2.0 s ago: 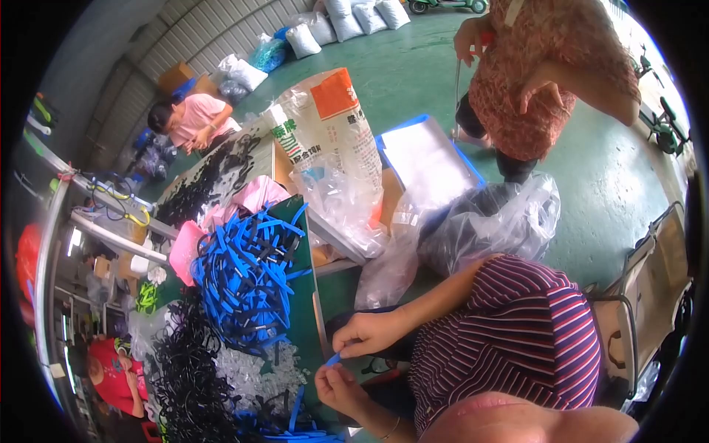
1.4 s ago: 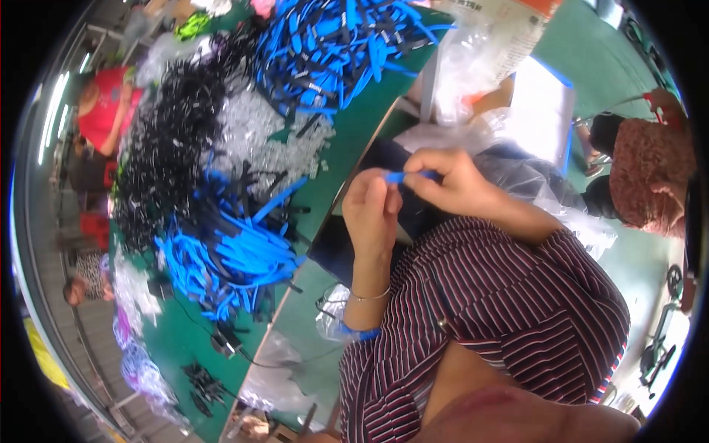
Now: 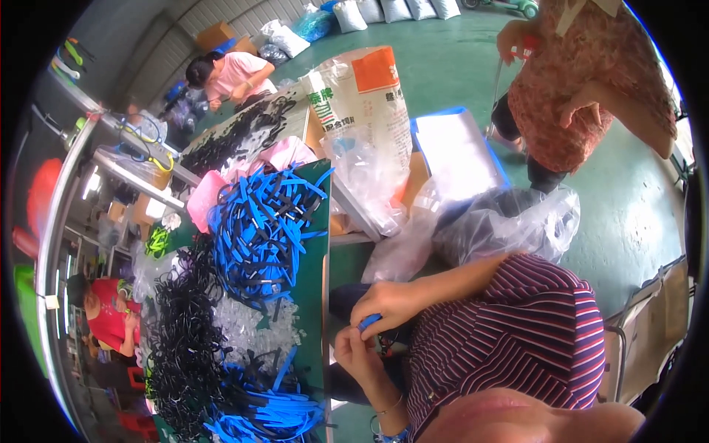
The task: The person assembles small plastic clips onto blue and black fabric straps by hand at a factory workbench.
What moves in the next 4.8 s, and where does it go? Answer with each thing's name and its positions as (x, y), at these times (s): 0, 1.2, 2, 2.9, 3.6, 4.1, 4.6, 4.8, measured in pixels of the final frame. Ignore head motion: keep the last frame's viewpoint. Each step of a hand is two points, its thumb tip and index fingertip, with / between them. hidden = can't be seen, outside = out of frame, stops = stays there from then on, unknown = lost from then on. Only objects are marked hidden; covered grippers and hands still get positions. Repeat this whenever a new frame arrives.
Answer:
blue and black strap: (369, 322) (356, 309) (356, 324) (366, 321) (359, 330) (343, 305) (356, 321) (356, 328)
clear plastic clip: hidden hidden hidden hidden hidden (295, 339) (320, 337) (331, 335)
left hand: (351, 329)/(359, 334) (240, 331)/(235, 328) (247, 332)/(245, 327) (258, 326)/(255, 318) (246, 328)/(243, 325) (288, 341)/(289, 338) (356, 329)/(360, 329) (354, 333)/(360, 335)
right hand: (368, 338)/(360, 326) (371, 304)/(371, 298) (369, 319)/(369, 312) (379, 312)/(376, 308) (373, 322)/(369, 317) (362, 297)/(361, 298) (371, 314)/(367, 312) (373, 325)/(367, 323)

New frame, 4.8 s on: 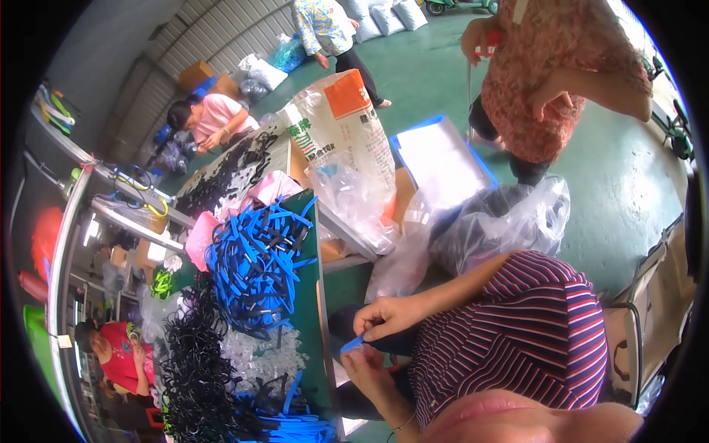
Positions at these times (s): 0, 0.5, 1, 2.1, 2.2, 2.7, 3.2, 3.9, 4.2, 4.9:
blue and black strap: (352, 344) (359, 344) (366, 341) (364, 330) (363, 331) (354, 331) (353, 340) (356, 342) (355, 342) (361, 342)
clear plastic clip: (329, 354) (353, 348) (360, 344) (364, 331) (362, 332) (355, 334) (358, 344) stops
left hand: (351, 350)/(358, 351) (348, 355)/(364, 355) (350, 348)/(367, 352) (360, 335)/(369, 334) (357, 337)/(368, 334) (353, 338)/(361, 335) (348, 347)/(348, 340) (355, 351)/(362, 345) stops
right hand: (367, 340)/(362, 339) (375, 341)/(369, 340) (378, 335)/(373, 335) (367, 323)/(364, 328) (365, 323)/(365, 329) (358, 330)/(355, 325) (365, 341)/(357, 337) (362, 347)/(349, 342) (354, 333)/(359, 328) (358, 330)/(374, 334)

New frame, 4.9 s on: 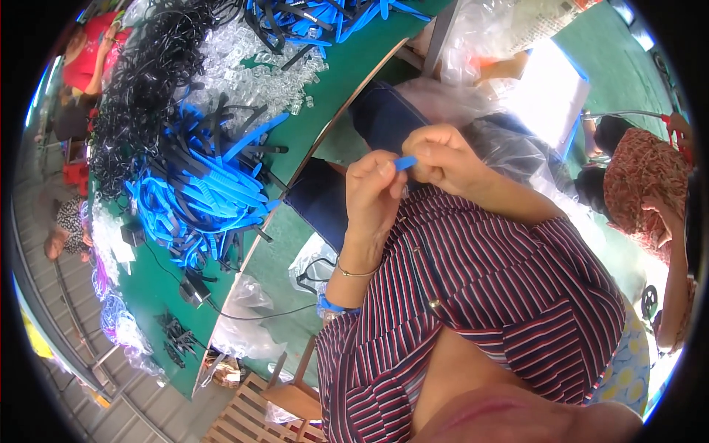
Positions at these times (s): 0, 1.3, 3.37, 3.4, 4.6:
blue and black strap: (405, 163) (420, 132) hidden hidden hidden
clear plastic clip: (395, 165) (398, 145) hidden hidden hidden
clear plastic clip: hidden hidden (391, 134) (405, 132) (336, 146)
left hand: (385, 165)/(402, 163) (387, 147)/(399, 149) (390, 146)/(400, 136) (399, 148)/(410, 136) (349, 150)/(353, 131)
right hand: (417, 148)/(429, 169) (420, 146)/(415, 125) (385, 210)/(392, 193) (384, 221)/(389, 202) (408, 154)/(403, 162)

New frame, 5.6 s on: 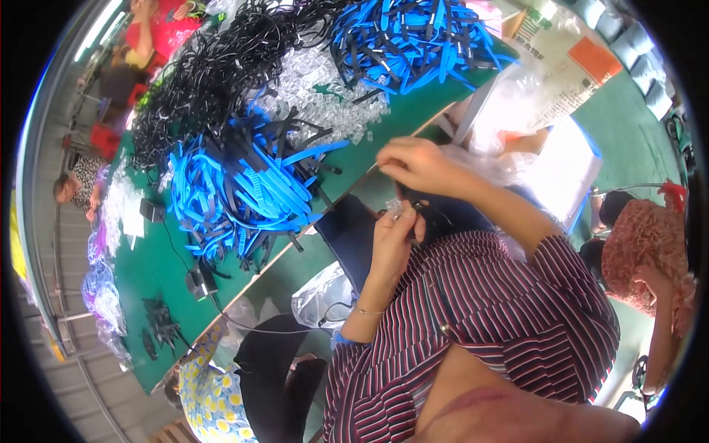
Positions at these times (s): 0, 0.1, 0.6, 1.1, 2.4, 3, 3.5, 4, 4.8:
blue strap: hidden hidden hidden (272, 157) (477, 120) (419, 197) (424, 201) (433, 202) (436, 178)
clear plastic clip: (395, 207) (398, 209) (397, 210) (296, 188) hidden (364, 204) (390, 212) (406, 208) (408, 207)
black strap: hidden hidden hidden (315, 175) (309, 187) (390, 183) (404, 186) (412, 187) (433, 202)
left hand: (410, 207)/(424, 204) (414, 211)/(429, 207) (412, 212)/(425, 210) (310, 181)/(319, 168) (278, 190)/(285, 166) (391, 195)/(393, 177) (408, 204)/(405, 189) (417, 201)/(411, 186) (424, 210)/(430, 209)
right hand: (388, 166)/(388, 161) (364, 167)/(364, 162) (322, 147)/(318, 138) (279, 158)/(278, 156) (472, 96)/(467, 101) (420, 195)/(414, 194) (423, 191)/(419, 196) (430, 187)/(424, 191) (441, 149)/(445, 144)

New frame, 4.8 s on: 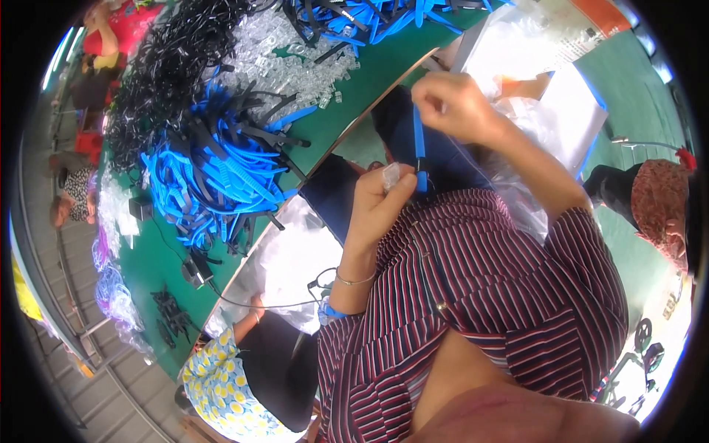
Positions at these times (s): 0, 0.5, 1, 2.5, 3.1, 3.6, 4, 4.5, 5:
blue strap: (420, 138) (427, 125) (403, 118) (377, 125) (402, 145) (398, 138) (398, 133) (403, 147) (403, 146)
clear plastic clip: (391, 175) (396, 176) (415, 159) (322, 129) (354, 143) (338, 142) (374, 138) (372, 149) (385, 149)
left hand: (410, 177)/(417, 174) (414, 182)/(420, 179) (428, 167)/(421, 176) (346, 128)/(354, 118) (379, 144)/(384, 147) (357, 138)/(364, 137) (360, 141)/(377, 145) (354, 148)/(377, 161) (364, 146)/(386, 162)
right hand: (423, 104)/(428, 99) (428, 97)/(421, 111) (415, 130)/(421, 136) (394, 130)/(397, 129) (390, 149)/(388, 136) (408, 148)/(408, 136) (414, 138)/(405, 127) (407, 155)/(396, 144) (403, 151)/(394, 142)

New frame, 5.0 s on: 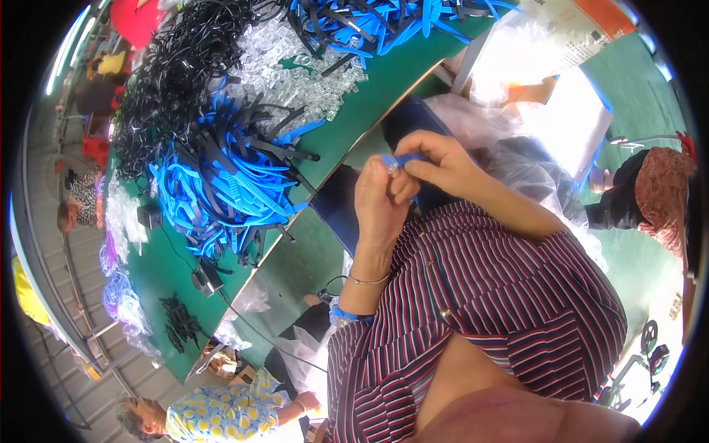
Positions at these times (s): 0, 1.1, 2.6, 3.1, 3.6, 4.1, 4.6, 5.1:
blue strap: (408, 159) (402, 167) (416, 164) (418, 171) (409, 168) (408, 157) (266, 335) hidden
clear plastic clip: (390, 163) (395, 174) (405, 172) (405, 180) (393, 183) (391, 174) hidden hidden
left hand: (370, 160)/(391, 174) (386, 161)/(393, 167) (399, 169)/(410, 171) (398, 180)/(408, 183) (381, 177)/(394, 176) (380, 177)/(391, 172) (279, 359)/(278, 367) (369, 254)/(371, 240)
right hand: (408, 164)/(399, 155) (412, 169)/(407, 160) (413, 178)/(405, 153) (415, 189)/(407, 169) (413, 180)/(406, 161) (411, 173)/(400, 152) (335, 90)/(329, 91) (200, 78)/(203, 70)

